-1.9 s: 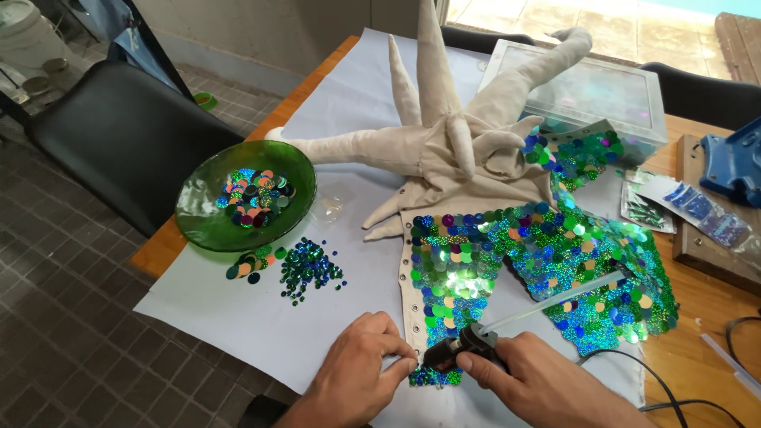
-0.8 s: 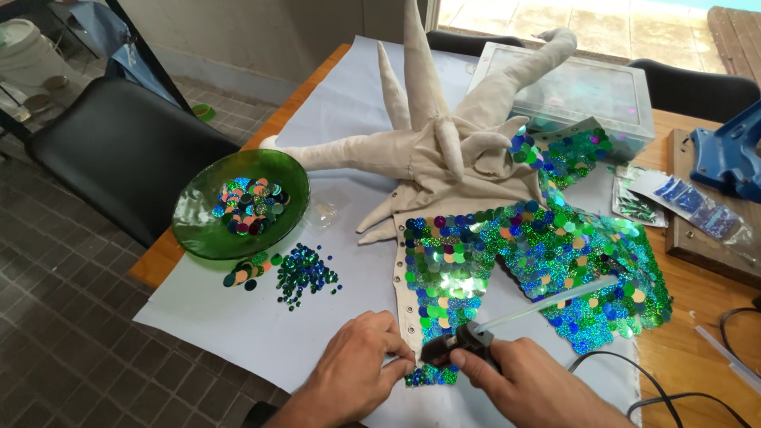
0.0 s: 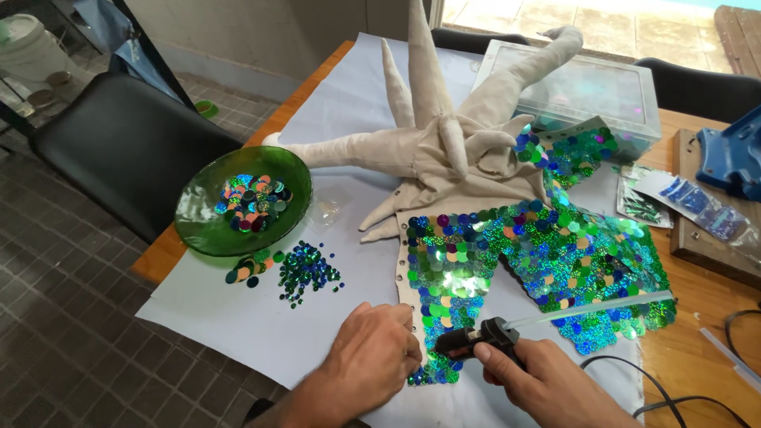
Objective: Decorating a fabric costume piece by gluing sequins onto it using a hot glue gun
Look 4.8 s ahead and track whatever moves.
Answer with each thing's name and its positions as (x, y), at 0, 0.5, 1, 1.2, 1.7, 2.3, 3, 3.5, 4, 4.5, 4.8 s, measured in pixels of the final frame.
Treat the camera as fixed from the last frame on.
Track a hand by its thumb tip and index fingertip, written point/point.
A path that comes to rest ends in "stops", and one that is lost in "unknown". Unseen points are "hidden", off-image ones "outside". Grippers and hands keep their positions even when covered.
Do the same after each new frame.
black hot glue gun: (486, 341) (502, 345) (501, 344) (501, 344) (501, 345) (500, 347) (499, 349) (497, 346) (499, 346) stops
left hand: (416, 358)/(418, 369) (410, 375)/(413, 369) (414, 389)/(420, 368) (415, 388)/(423, 360) (414, 388)/(424, 364) (412, 390)/(413, 366) (409, 391)/(418, 365) (411, 383)/(419, 363) (390, 375)/(413, 371) (394, 367)/(413, 359) (335, 299)/(330, 288)
right hand: (478, 345)/(491, 389) (498, 352)/(502, 390) stops

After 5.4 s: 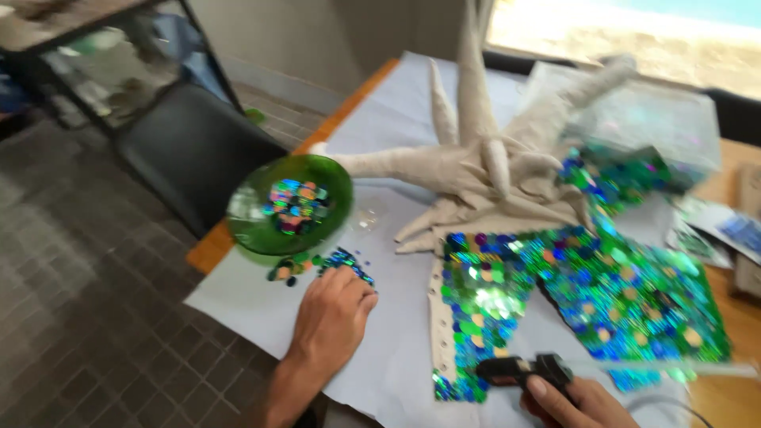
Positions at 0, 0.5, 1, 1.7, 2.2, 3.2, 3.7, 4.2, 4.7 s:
black hot glue gun: (534, 372) (512, 381) (507, 372) (503, 367) (506, 366) (494, 362) (496, 368) (502, 365) (533, 358)
small shiny sequin: hidden hidden (397, 343) (408, 358) (446, 374) (447, 372) (447, 373) (449, 372) hidden
left hand: (373, 300)/(370, 301) (434, 357)/(427, 364) (395, 347)/(401, 345) (405, 359)/(409, 355) (445, 375)/(444, 374) (443, 369)/(446, 367) (444, 369)/(445, 369) (445, 371)/(445, 371) (454, 375)/(451, 373)
right hand: (529, 377)/(525, 401) (505, 387)/(513, 422) (501, 379)/(511, 416) (488, 372)/(521, 408) (496, 371)/(514, 414) (478, 375)/(540, 411) (482, 384)/(514, 409) (488, 377)/(511, 410) (526, 362)/(523, 405)

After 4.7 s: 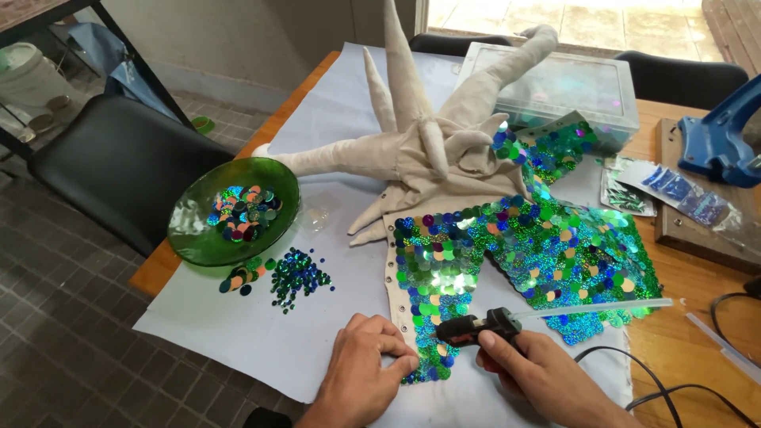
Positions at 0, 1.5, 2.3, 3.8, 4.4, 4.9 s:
black hot glue gun: (489, 329) (491, 326) (490, 327) (502, 326) (502, 328) (467, 349)
left hand: (418, 358)/(416, 357) (417, 404)/(412, 367) (382, 366)/(407, 359) (258, 297)/(263, 285) (277, 306)/(277, 301) (384, 347)/(377, 343)
right hand: (482, 334)/(484, 375) (487, 335)/(480, 371) (486, 337)/(479, 370) (490, 326)/(478, 345) (482, 327)/(471, 349) (457, 357)/(468, 389)

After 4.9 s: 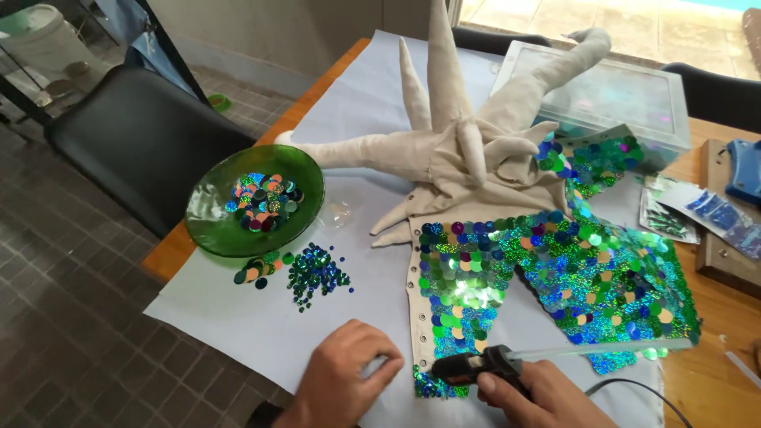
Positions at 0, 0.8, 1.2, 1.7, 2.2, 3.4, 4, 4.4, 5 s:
black hot glue gun: (487, 367) (486, 359) (488, 356) (481, 356) (477, 367) (502, 370) (510, 364) (511, 355) (510, 355)
left hand: (401, 359)/(395, 354) (422, 369)/(420, 364) (430, 371)/(427, 364) (430, 372)/(427, 363) (430, 369)/(426, 365) (438, 372)/(430, 371) (421, 377)/(431, 370) (418, 380)/(433, 375) (380, 369)/(409, 348)
right hand: (477, 376)/(485, 409) (475, 369)/(492, 405) (475, 363)/(502, 406) (467, 367)/(527, 401) (462, 385)/(495, 399) (492, 378)/(504, 414) (505, 371)/(509, 410) (507, 361)/(505, 407) (507, 362)/(506, 406)

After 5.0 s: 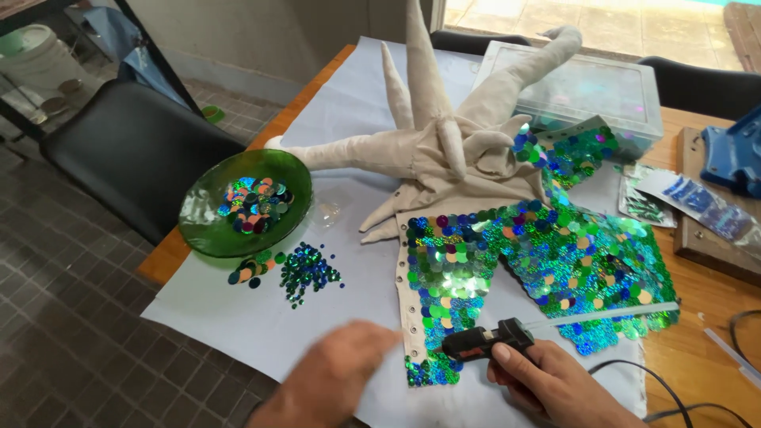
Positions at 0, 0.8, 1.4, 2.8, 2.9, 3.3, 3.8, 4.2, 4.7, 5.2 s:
black hot glue gun: (497, 340) (494, 346) (492, 348) (476, 348) (471, 343) (465, 344) (463, 344) (468, 339) (483, 336) (485, 344)
left hand: (372, 357)/(398, 336) (347, 363)/(352, 327) (351, 343)/(346, 344) (372, 378)/(366, 384) (383, 372)/(380, 372) (407, 356)/(408, 355) (410, 357)/(411, 355) (414, 358)/(417, 355) (420, 360)/(423, 356) (418, 361)/(423, 353)
right hand: (494, 347)/(495, 390) (492, 355)/(495, 396) (487, 359)/(501, 396) (465, 356)/(481, 387) (464, 352)/(483, 386) (454, 353)/(510, 382) (450, 359)/(490, 380) (458, 351)/(478, 379) (477, 342)/(491, 384) (478, 350)/(491, 387)

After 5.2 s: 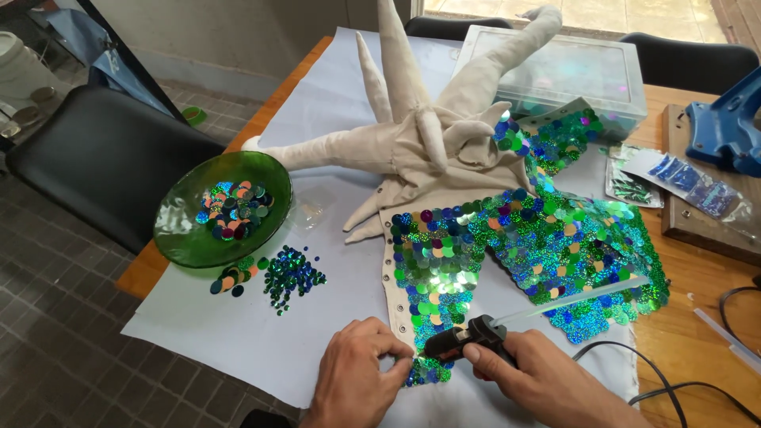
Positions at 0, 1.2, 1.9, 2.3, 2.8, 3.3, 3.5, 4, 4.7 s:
black hot glue gun: (474, 339) (480, 343) (480, 342) (484, 343) (487, 340) (487, 343) (483, 341) (463, 337) (454, 335)
small dark green sequin: (363, 337) (363, 337) (363, 337) (363, 337) (363, 337) (380, 341) (388, 343) (408, 348) (406, 346)
left hand: (409, 360)/(413, 352) (401, 369)/(414, 359) (402, 367)/(410, 367) (351, 349)/(342, 351) (329, 340)/(330, 333) (365, 335)/(364, 336) (378, 339)/(375, 337) (410, 346)/(406, 341) (407, 345)/(405, 341)
right hand: (467, 346)/(483, 382) (474, 349)/(487, 389) (476, 353)/(490, 389) (479, 350)/(489, 388) (483, 347)/(491, 389) (483, 349)/(490, 385) (479, 349)/(486, 385) (454, 349)/(480, 378) (442, 351)/(486, 371)

